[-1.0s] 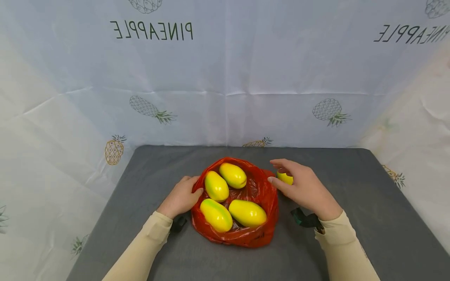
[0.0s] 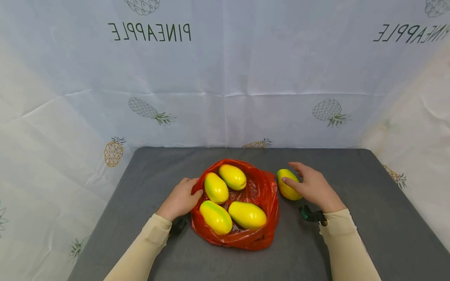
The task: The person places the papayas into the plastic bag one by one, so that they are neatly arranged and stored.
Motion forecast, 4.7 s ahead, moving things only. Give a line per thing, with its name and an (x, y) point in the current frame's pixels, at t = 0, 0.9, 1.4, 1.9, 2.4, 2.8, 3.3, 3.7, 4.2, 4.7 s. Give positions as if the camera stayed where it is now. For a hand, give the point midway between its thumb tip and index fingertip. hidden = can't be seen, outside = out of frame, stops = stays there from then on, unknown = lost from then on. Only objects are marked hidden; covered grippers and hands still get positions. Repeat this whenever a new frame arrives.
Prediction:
yellow-green papaya: (290, 184) (289, 185) (289, 184) (288, 184) (291, 180) (291, 177) (289, 176) (279, 173) (258, 177) (249, 188)
right hand: (287, 172) (287, 176) (286, 177) (286, 178) (288, 173) (289, 171) (286, 171) (274, 168) (253, 176) (244, 190)

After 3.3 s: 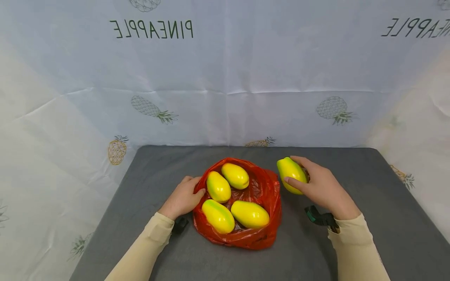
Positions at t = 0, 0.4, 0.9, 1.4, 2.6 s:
yellow-green papaya: (292, 176) (283, 173) (261, 177) (251, 188) (253, 195)
right hand: (289, 170) (277, 167) (256, 175) (247, 190) (249, 197)

